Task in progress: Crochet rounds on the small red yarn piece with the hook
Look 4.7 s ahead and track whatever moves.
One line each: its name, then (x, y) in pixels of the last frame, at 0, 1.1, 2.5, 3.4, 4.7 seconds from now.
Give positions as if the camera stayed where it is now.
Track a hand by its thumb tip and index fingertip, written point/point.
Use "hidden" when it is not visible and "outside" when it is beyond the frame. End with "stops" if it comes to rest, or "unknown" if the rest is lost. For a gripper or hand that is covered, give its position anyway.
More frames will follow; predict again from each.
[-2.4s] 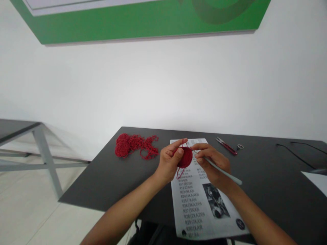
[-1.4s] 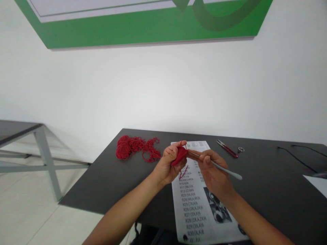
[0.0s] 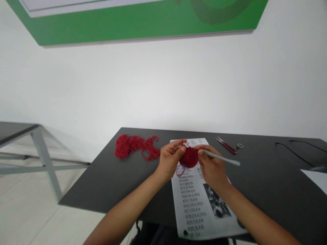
small round red crochet piece: (190, 158) (189, 160) (185, 153) (193, 157) (182, 155)
crochet hook with grey handle: (215, 156) (222, 163) (217, 162) (215, 151) (218, 163)
left hand: (187, 148)/(186, 142) (188, 150)/(189, 144) (183, 147)/(184, 139) (190, 155)/(190, 145) (181, 148)/(184, 143)
right hand: (196, 150)/(195, 149) (197, 156)/(192, 156) (198, 154)/(193, 151) (202, 147)/(196, 148) (201, 156)/(196, 156)

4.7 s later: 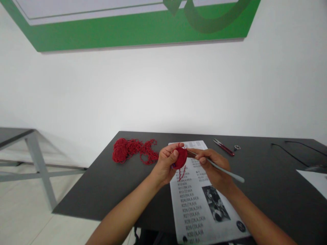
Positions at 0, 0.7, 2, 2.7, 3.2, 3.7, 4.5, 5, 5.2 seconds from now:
small round red crochet piece: (180, 158) (179, 156) (192, 158) (187, 165) (190, 166) (190, 166) (188, 162) stops
crochet hook with grey handle: (216, 165) (213, 166) (216, 165) (209, 167) (216, 158) (221, 155) (219, 169) (205, 175) (208, 178)
left hand: (179, 151)/(182, 146) (177, 152)/(180, 148) (185, 152)/(186, 157) (185, 154)/(182, 139) (187, 156)/(184, 142) (188, 155)/(185, 140) (186, 157)/(187, 141) (186, 152)/(185, 142) (188, 155)/(182, 139)
right hand: (199, 159)/(194, 159) (195, 159)/(192, 158) (196, 151)/(194, 151) (190, 158)/(190, 157) (199, 154)/(194, 153) (204, 152)/(199, 155) (195, 161)/(190, 160) (192, 163)/(186, 158) (190, 162)/(187, 158)

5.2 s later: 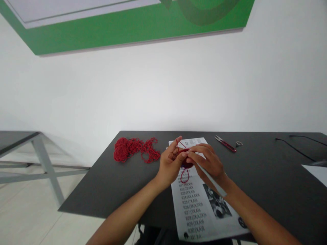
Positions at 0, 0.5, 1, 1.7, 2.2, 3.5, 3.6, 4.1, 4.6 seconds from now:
small round red crochet piece: (186, 159) (179, 152) (180, 153) (181, 156) (186, 159) (174, 158) stops
crochet hook with grey handle: (207, 175) (207, 164) (209, 159) (205, 153) (205, 176) (209, 166) (209, 166) (210, 166) (208, 173)
left hand: (186, 153)/(181, 137) (179, 146)/(176, 134) (180, 146)/(178, 136) (180, 149)/(181, 140) (185, 150)/(186, 143) (173, 147)/(177, 142) (174, 149)/(177, 142) (175, 149)/(178, 143) (173, 147)/(177, 142)
right hand: (189, 160)/(185, 156) (189, 156)/(186, 152) (195, 149)/(191, 152) (197, 147)/(192, 150) (189, 159)/(184, 154) (195, 160)/(191, 161) (195, 160)/(191, 161) (193, 160)/(190, 161) (189, 162)/(185, 162)

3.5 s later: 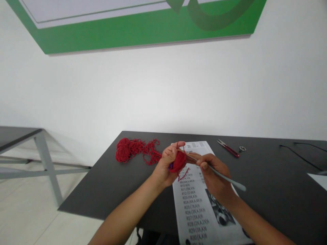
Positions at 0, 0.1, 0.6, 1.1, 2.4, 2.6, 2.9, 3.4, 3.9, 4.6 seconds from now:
small round red crochet piece: (178, 161) (177, 160) (178, 160) (178, 160) (193, 163) (193, 162) (192, 164) (196, 164) stops
crochet hook with grey handle: (215, 171) (214, 171) (215, 170) (213, 177) (215, 171) (215, 169) (215, 165) (224, 155) (229, 155) (234, 164)
left hand: (178, 150)/(182, 145) (179, 152)/(182, 145) (180, 152)/(182, 145) (177, 150)/(181, 145) (190, 160)/(189, 148) (191, 155)/(189, 146) (188, 155)/(190, 148) (194, 157)/(191, 147) (195, 159)/(192, 144) (194, 160)/(193, 146)
right hand: (200, 164)/(196, 164) (200, 164)/(196, 165) (198, 163)/(195, 165) (194, 166)/(190, 165) (197, 156)/(195, 158) (197, 156)/(195, 155) (196, 157)/(195, 154) (208, 149)/(200, 153) (210, 149)/(203, 154) (207, 160)/(202, 159)

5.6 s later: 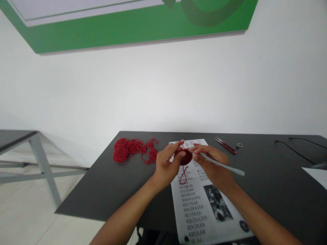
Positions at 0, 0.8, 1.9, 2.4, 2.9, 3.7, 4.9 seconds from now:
small round red crochet piece: (185, 157) (179, 153) (187, 162) (186, 167) (180, 165) (177, 164) (190, 161)
crochet hook with grey handle: (215, 161) (213, 166) (213, 178) (215, 169) (214, 168) (212, 163) (211, 168)
left hand: (184, 153)/(184, 141) (179, 148)/(179, 138) (188, 158)/(184, 142) (187, 157)/(187, 142) (179, 154)/(184, 143) (177, 155)/(183, 144) (189, 153)/(186, 144)
right hand: (192, 155)/(193, 155) (194, 155)/(190, 154) (192, 159)/(186, 156) (191, 162)/(192, 163) (196, 164)/(195, 164) (198, 158)/(195, 161) (193, 154)/(193, 151)

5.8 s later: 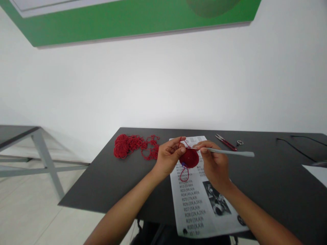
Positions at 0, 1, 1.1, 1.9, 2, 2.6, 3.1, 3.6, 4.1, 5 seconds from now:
small round red crochet piece: (190, 158) (187, 156) (189, 155) (183, 154) (183, 152) (179, 148) (190, 159) (188, 154) (183, 156) (179, 155)
crochet hook with grey handle: (221, 151) (210, 167) (206, 170) (208, 163) (207, 162) (206, 168) (214, 155) (204, 174) (209, 165) (214, 160)
left hand: (188, 149)/(186, 139) (187, 151)/(188, 139) (189, 150)/(186, 138) (187, 148)/(184, 136) (185, 147)/(183, 136) (182, 144)/(184, 139) (192, 153)/(190, 142) (186, 148)/(188, 140) (188, 150)/(186, 141) (177, 149)/(183, 142)
right hand: (201, 146)/(197, 150) (189, 154)/(187, 153) (189, 153)/(186, 150) (188, 155)/(188, 155) (188, 155)/(188, 154) (191, 155)/(188, 156) (195, 148)/(189, 150) (191, 154)/(187, 149) (190, 155)/(188, 155) (199, 155)/(196, 156)

